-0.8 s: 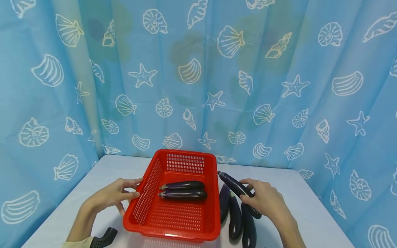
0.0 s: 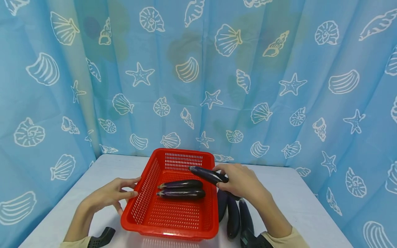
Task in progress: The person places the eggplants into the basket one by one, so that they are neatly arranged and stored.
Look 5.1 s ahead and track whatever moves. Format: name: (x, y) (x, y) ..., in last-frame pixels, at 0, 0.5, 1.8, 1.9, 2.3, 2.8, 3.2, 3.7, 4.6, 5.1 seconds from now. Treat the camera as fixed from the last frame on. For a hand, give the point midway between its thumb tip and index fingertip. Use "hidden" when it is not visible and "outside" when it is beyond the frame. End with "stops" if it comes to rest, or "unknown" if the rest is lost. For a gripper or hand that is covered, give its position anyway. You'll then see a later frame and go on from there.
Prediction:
dark purple eggplant: (215, 179) (196, 181) (181, 198) stops
dark purple eggplant: (181, 194) (181, 194) (181, 194) (181, 194) (181, 194) (180, 188) (180, 187) (180, 184) stops
dark purple eggplant: (181, 185) (181, 185) (181, 185) (181, 185) (181, 185) (180, 181) (180, 176) stops
right hand: (217, 177) (201, 180) (187, 193) (187, 194) (189, 194) (189, 192) (189, 191) (189, 190) (191, 188) (191, 183)

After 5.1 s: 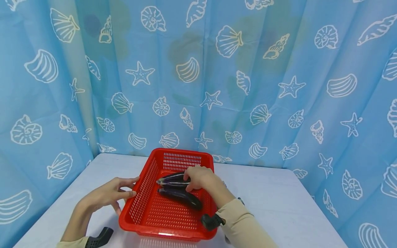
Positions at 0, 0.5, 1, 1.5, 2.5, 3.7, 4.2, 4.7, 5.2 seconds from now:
right hand: (190, 184) (199, 180) (211, 182) (217, 189) (233, 201) (240, 203) (243, 208) (246, 210) (246, 211)

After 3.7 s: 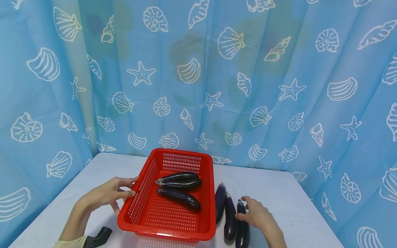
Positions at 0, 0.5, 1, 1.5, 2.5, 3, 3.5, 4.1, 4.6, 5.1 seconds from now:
dark purple eggplant: (243, 225) (243, 225) (246, 225) (248, 223) (251, 218) (251, 214) (251, 211) (248, 209) (237, 192) (215, 182)
right hand: (239, 205) (242, 210) (245, 211) (245, 212) (249, 208) (249, 203) (248, 200) (245, 197) (233, 182) (211, 177)

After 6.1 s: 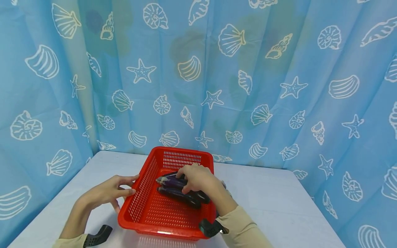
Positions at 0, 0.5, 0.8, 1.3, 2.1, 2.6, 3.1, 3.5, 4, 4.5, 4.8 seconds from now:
dark purple eggplant: (185, 187) (182, 194) (180, 198) (180, 200) (179, 196) stops
right hand: (183, 182) (182, 190) (180, 194) (180, 196) (179, 192) (181, 190) (183, 186) (187, 183) (197, 183) (208, 186) (213, 188)

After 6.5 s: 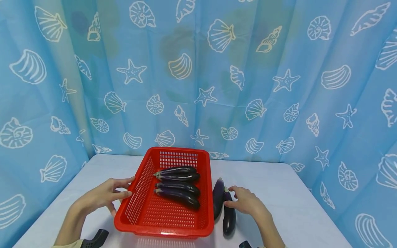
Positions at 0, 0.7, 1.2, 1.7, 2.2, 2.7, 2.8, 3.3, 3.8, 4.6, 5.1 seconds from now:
eggplant with pale green stem: (229, 213) (229, 212) (230, 212) (233, 213) (234, 212) (237, 212) (237, 211) (240, 208) (241, 201) (234, 192) (225, 186)
right hand: (229, 194) (230, 199) (230, 201) (232, 201) (233, 201) (236, 200) (236, 200) (239, 197) (240, 193) (233, 184) (223, 179)

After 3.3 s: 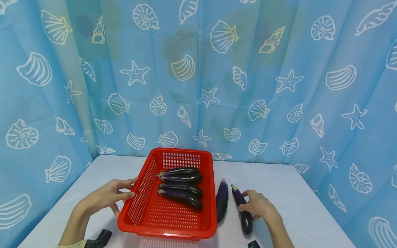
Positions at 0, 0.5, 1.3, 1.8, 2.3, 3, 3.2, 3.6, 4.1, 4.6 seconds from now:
eggplant with pale green stem: (243, 209) (244, 203) (237, 194) (228, 187) (215, 184) (195, 187) (189, 188) (183, 193) (180, 198) (180, 202)
right hand: (243, 199) (244, 194) (236, 186) (226, 180) (213, 180) (195, 185) (189, 186) (184, 190) (181, 193) (181, 197)

